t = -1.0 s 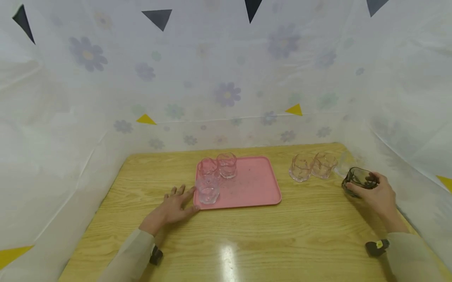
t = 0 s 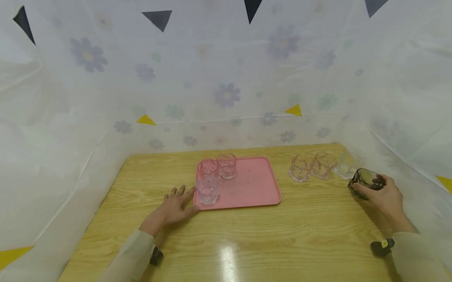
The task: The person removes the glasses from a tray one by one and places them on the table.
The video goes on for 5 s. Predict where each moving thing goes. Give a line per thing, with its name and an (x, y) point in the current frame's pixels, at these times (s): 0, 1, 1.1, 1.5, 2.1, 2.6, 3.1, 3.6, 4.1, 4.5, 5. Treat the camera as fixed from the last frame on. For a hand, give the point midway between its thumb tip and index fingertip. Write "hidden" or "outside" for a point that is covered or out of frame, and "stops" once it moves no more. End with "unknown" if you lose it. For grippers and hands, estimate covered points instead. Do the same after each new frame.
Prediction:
right hand: (369, 179) (357, 164) (350, 162) (312, 160) (276, 162) (253, 163) (238, 164) (232, 164) stops

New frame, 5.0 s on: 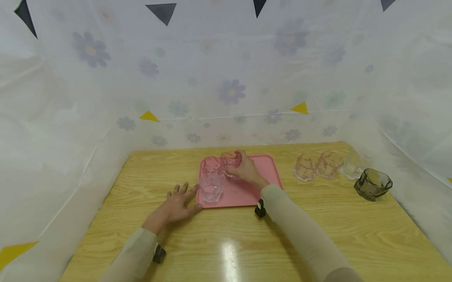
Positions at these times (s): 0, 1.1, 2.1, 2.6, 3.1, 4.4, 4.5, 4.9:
pink tinted glass: (231, 164) (262, 170) (305, 180) (323, 182) (337, 184) (344, 185) stops
right hand: (232, 161) (262, 167) (305, 176) (324, 179) (339, 181) (348, 180) (348, 180) (349, 175)

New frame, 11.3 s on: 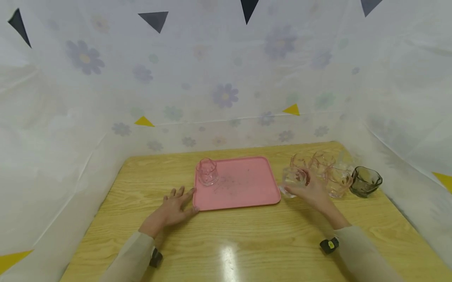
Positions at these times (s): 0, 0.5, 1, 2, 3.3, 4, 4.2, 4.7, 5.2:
clear glass: (293, 182) (302, 184) (308, 185) stops
right hand: (293, 177) (305, 178) (309, 179) (312, 179) (294, 166) (244, 167) (237, 167) (225, 169) (216, 169)

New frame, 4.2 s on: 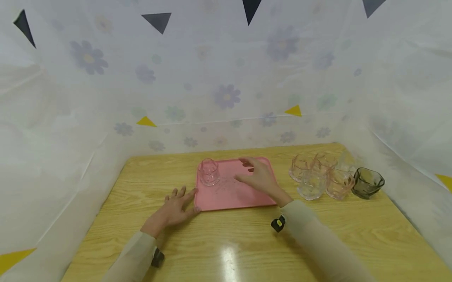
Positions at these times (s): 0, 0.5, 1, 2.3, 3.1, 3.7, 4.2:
pink tinted glass: (208, 172) (208, 172) (208, 172) (209, 171) (214, 173) (231, 174) (253, 178)
right hand: (238, 168) (226, 169) (217, 170) (210, 170) (215, 171) (232, 172) (253, 177)

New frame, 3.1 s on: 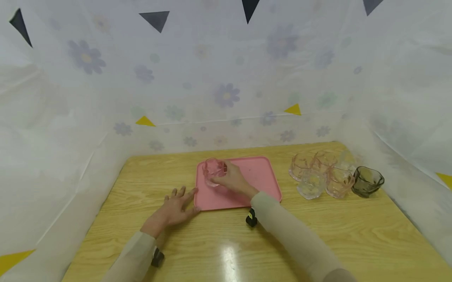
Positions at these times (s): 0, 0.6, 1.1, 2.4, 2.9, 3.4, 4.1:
pink tinted glass: (214, 172) (230, 173) (252, 178) (299, 201) (320, 201) (337, 200) (349, 202)
right hand: (215, 170) (232, 171) (253, 177) (300, 199) (322, 201) (339, 201) (351, 202)

